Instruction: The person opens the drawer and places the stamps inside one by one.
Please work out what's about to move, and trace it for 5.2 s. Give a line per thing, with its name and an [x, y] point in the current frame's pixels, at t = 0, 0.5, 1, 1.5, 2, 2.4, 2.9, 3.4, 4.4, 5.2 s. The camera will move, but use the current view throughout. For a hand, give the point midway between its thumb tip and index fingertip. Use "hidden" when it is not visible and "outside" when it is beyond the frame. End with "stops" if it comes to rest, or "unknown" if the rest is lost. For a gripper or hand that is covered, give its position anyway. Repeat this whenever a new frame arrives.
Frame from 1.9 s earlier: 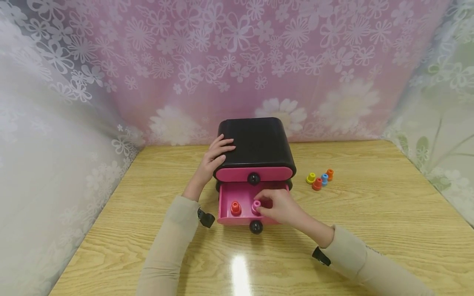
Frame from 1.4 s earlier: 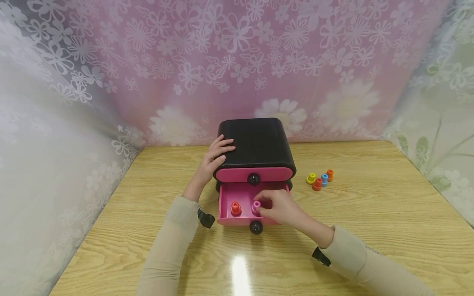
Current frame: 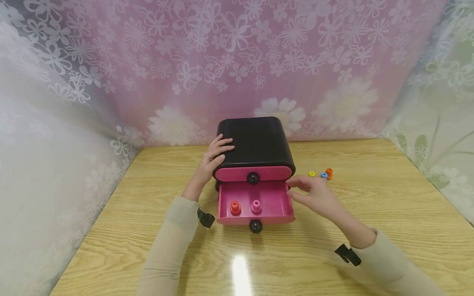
orange stamp: [329, 173] [329, 173] [329, 173] [329, 173] [329, 173] [329, 173] [329, 173] [329, 174] [331, 167] [308, 181]
right hand: [292, 189] [315, 179] [330, 173] [334, 169] [336, 166] [335, 167] [334, 169] [333, 170] [337, 165] [314, 181]

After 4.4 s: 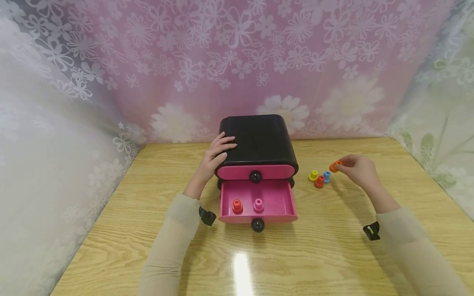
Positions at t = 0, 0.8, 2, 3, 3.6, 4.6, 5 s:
orange stamp: [335, 166] [312, 180] [276, 201] [277, 204] stops
right hand: [341, 165] [318, 180] [280, 199] [280, 203] [281, 204] [279, 220] [268, 242]

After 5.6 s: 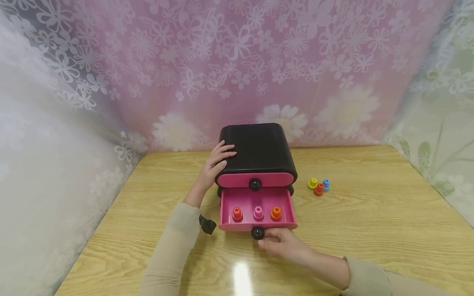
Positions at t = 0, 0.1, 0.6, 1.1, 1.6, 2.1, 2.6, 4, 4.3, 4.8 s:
pink stamp: [258, 213] [258, 213] [258, 212] [258, 205] [257, 197] [256, 194] hidden hidden hidden hidden
orange stamp: [276, 214] [276, 214] [275, 212] [275, 205] [274, 197] [273, 193] [271, 189] hidden hidden hidden
pink drawer with black knob: [257, 213] [257, 213] [257, 212] [257, 209] [257, 205] [256, 201] [256, 198] [256, 194] stops
right hand: [263, 239] [263, 239] [263, 235] [263, 228] [262, 218] [261, 212] [260, 206] [260, 203] [265, 206] [264, 212]

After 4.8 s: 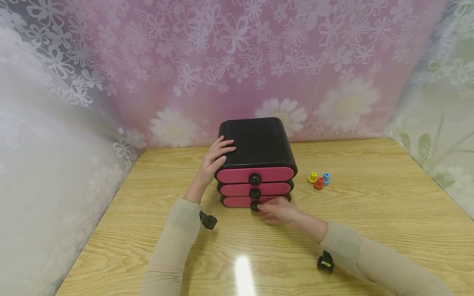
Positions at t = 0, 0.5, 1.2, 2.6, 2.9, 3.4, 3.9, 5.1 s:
pink drawer with black knob: [256, 201] [255, 202] [255, 206] [257, 217] stops
right hand: [264, 208] [259, 208] [259, 215] [261, 238] [262, 241] [263, 249] [280, 212] [334, 170]

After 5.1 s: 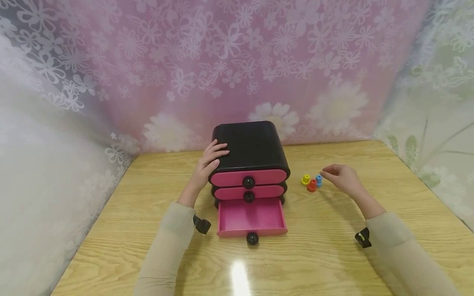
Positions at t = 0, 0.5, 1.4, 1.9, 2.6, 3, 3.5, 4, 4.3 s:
blue stamp: [319, 180] [319, 180] [318, 180] [318, 180] [320, 180] [324, 177] [316, 182] [296, 194] [278, 202]
right hand: [326, 171] [325, 173] [322, 176] [322, 177] [324, 178] [330, 175] [324, 181] [304, 194] [286, 202]

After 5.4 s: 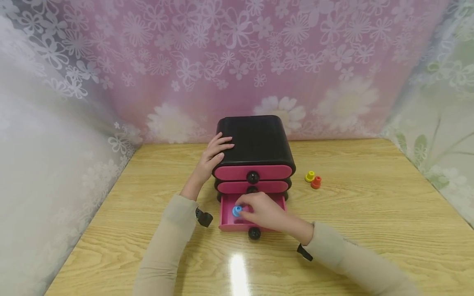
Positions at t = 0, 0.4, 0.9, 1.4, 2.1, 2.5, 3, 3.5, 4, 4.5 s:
right hand: [241, 211] [236, 214] [236, 217] [236, 218] [237, 216] [247, 211] [270, 203] [298, 190] [317, 180] [321, 175]

